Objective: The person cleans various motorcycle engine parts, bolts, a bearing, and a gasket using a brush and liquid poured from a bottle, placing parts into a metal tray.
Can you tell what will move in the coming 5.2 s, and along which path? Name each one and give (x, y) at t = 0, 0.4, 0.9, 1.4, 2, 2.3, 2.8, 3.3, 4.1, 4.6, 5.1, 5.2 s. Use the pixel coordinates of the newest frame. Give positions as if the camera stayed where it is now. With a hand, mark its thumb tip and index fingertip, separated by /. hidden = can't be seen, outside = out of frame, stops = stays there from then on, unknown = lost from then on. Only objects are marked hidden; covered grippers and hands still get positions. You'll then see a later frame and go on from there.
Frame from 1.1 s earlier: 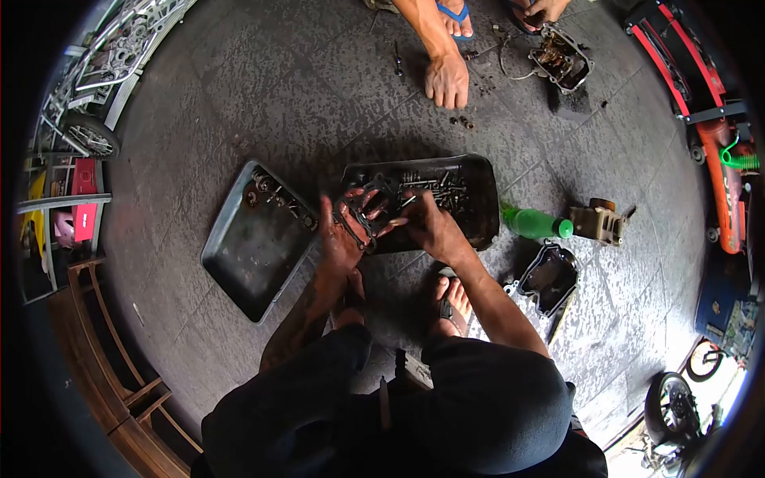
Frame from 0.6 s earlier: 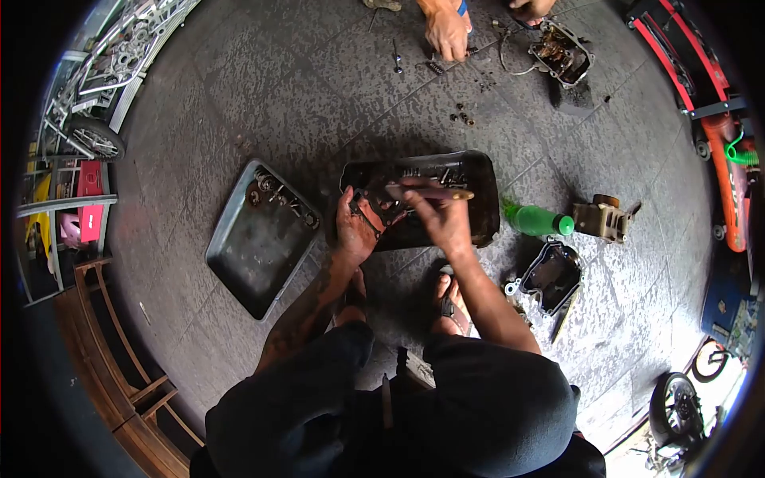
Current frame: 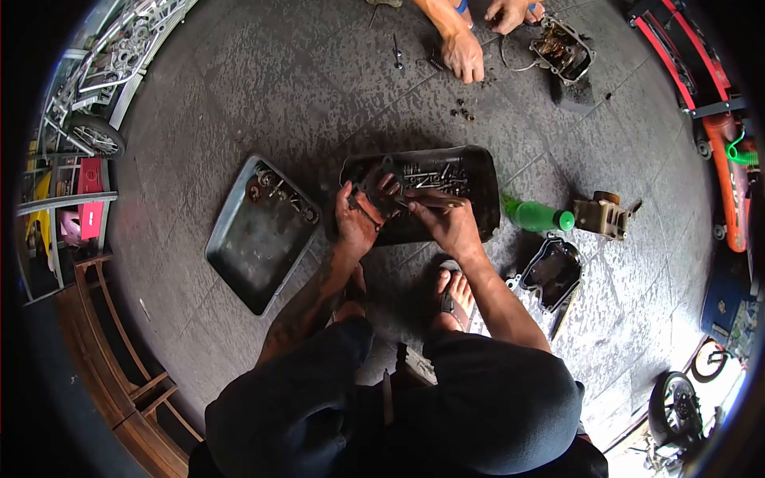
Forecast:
dark metal engine gasket: (377, 192) (374, 190) (376, 191) (372, 198) (373, 196) (370, 196) (401, 192) (346, 210) (359, 198) (369, 205) (377, 197) (376, 193)
wooden-handled cleaning brush: (428, 200) (412, 211) (410, 219) (432, 183) (453, 186) (462, 171) (453, 179) (438, 193) (441, 186) (443, 181) (444, 179) (427, 185)
left hand: (348, 182)/(381, 168) (345, 182)/(375, 163) (341, 182)/(375, 163) (336, 185)/(379, 173) (335, 188)/(376, 172) (332, 181)/(372, 167) (353, 171)/(384, 170) (417, 216)/(364, 168) (347, 226)/(363, 183) (353, 211)/(375, 188) (356, 200)/(381, 181) (354, 198)/(383, 182)
right hand: (416, 205)/(411, 194) (403, 220)/(400, 213) (404, 228)/(398, 216) (420, 182)/(418, 175) (436, 189)/(440, 185) (444, 179)/(448, 176) (436, 191)/(443, 188) (423, 202)/(432, 198) (433, 193)/(436, 184) (421, 186)/(420, 177) (420, 178)/(416, 172) (405, 190)/(402, 183)

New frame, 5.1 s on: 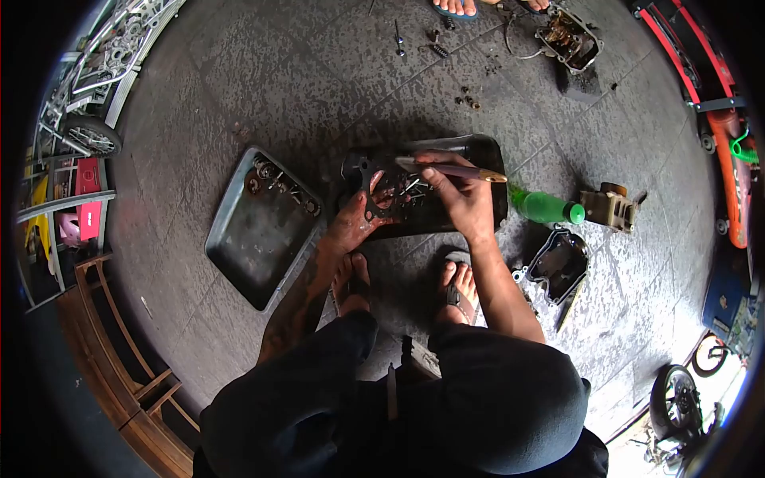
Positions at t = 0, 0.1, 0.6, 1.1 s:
wooden-handled cleaning brush: (452, 170) (434, 176) (426, 194) (428, 195)
left hand: (359, 191)/(385, 171) (357, 190)/(387, 172) (353, 175)/(380, 165) (348, 174)/(377, 163)
right hand: (427, 169)/(423, 163) (412, 181)/(408, 174) (405, 200)/(401, 189) (410, 204)/(407, 192)

